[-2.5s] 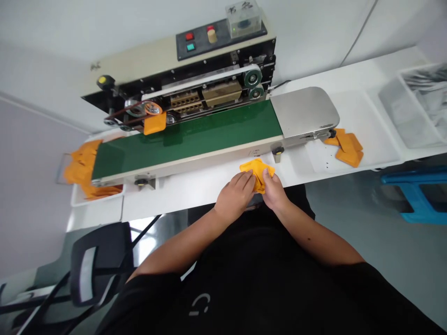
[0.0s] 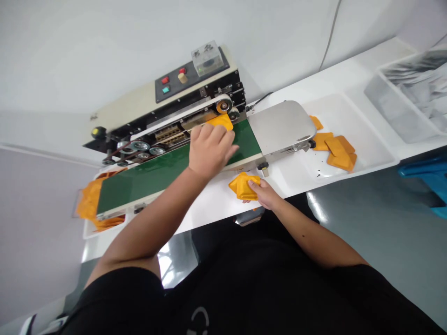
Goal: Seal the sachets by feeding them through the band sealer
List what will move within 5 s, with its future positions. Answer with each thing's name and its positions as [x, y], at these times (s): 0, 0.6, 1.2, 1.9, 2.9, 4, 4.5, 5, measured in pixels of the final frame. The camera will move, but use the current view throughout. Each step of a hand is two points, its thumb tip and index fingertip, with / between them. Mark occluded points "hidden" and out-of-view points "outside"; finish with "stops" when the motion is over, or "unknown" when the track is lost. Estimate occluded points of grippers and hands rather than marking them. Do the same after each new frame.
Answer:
small stack of orange sachets: [244, 186] [245, 187] [245, 190] [247, 190] [249, 190] [244, 197] [239, 197] hidden
orange sachet: [220, 124] [122, 173] [122, 173] [122, 173] [122, 173] hidden hidden hidden
orange sachet: hidden hidden hidden [249, 151] [223, 124] [114, 179] stops
left hand: [238, 149]/[232, 142] [251, 215]/[252, 208] [253, 209]/[253, 196] [233, 157]/[241, 155] [235, 139]/[227, 129] [240, 216]/[246, 209] [230, 221]/[236, 216] [235, 167]/[244, 161]
right hand: [249, 181]/[244, 183] [248, 184]/[247, 184] [252, 186]/[245, 185] [251, 185]/[250, 180] [254, 184]/[252, 179] [248, 193]/[246, 193] [242, 190]/[243, 186] [245, 186]/[242, 183]

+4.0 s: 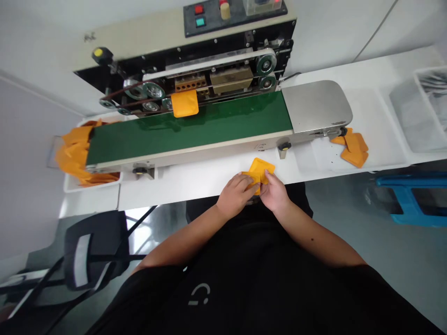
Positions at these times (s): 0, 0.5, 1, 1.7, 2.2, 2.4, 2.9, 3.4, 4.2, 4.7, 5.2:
orange sachet: hidden hidden [308, 101] [320, 61] [296, 64] [279, 70] [174, 89] stops
orange sachet: hidden hidden [261, 163] [259, 161] [259, 161] [259, 161] [261, 158] [257, 175] [291, 98] [286, 76] [260, 81]
left hand: [253, 190]/[259, 185] [249, 192]/[257, 187] [275, 132]/[282, 129] [282, 84]/[276, 87] [267, 88]/[267, 88] [256, 100]/[258, 93] [252, 178]/[255, 177] [256, 193]/[261, 186] [281, 105]/[278, 107] [279, 82]/[271, 91] [255, 92]/[252, 94]
right hand: [265, 169]/[261, 170] [258, 165]/[258, 162] [264, 162]/[257, 159] [262, 160]/[254, 159] [262, 159]/[255, 159] [263, 159]/[255, 158] [263, 161]/[259, 157] [258, 175]/[254, 173] [282, 165]/[274, 170] stops

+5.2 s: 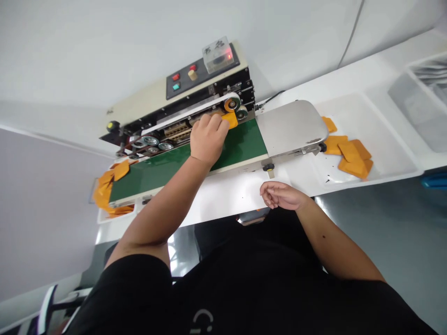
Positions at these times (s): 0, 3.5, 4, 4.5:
bunch of orange sachets: [352, 156] [326, 160] [325, 164] [336, 176]
left hand: [226, 130]/[226, 131] [346, 206]/[350, 207] [341, 205]/[345, 209] [283, 220]/[290, 207]
right hand: [266, 191]/[263, 195] [318, 160]/[322, 151] [316, 175]/[315, 166] [337, 176]/[331, 166]

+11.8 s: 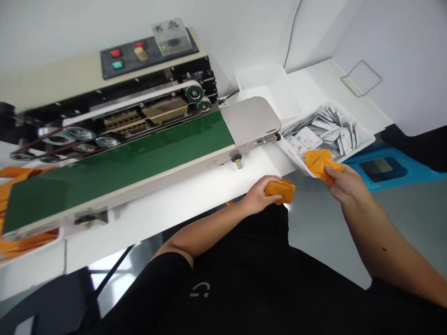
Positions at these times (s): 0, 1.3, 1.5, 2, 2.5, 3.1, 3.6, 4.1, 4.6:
bunch of orange sachets: [321, 165] [260, 187] [241, 189] [212, 197] [216, 196] [220, 200] [225, 211] [243, 183] [247, 184]
orange sachet: hidden hidden hidden hidden hidden hidden [202, 199] [218, 133] [217, 107]
left hand: [284, 198]/[281, 182] [224, 212]/[218, 185] [216, 215]/[214, 188] [213, 206]/[210, 189] [199, 196]/[212, 188] [208, 203]/[211, 195] [200, 206]/[210, 201] [202, 139]/[212, 135] [208, 112]/[211, 114]
right hand: [322, 166]/[329, 165] [260, 190]/[265, 181] [241, 194]/[247, 184] [222, 201]/[225, 191] [220, 201]/[223, 190] [225, 202]/[224, 193] [232, 208]/[222, 199] [248, 184]/[241, 176] [253, 183]/[243, 177]

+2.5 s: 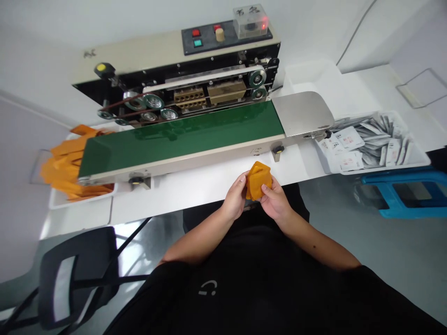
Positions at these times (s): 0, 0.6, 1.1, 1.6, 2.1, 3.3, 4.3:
bunch of orange sachets: [258, 180] [260, 184] [266, 195] [283, 173] [287, 175] [279, 167] [273, 187]
orange sachet: hidden hidden [255, 176] [291, 112] [282, 91] [238, 97] [238, 97]
left hand: [245, 176]/[253, 171] [249, 184]/[253, 178] [243, 186]/[257, 181] [269, 118]/[277, 115] [271, 95]/[270, 98] [267, 167]/[265, 161] [265, 185]/[274, 174]
right hand: [261, 185]/[262, 176] [266, 187]/[262, 180] [276, 193]/[262, 184] [290, 175]/[280, 167] [295, 175]/[282, 168] [284, 166]/[277, 160] [271, 184]/[268, 176]

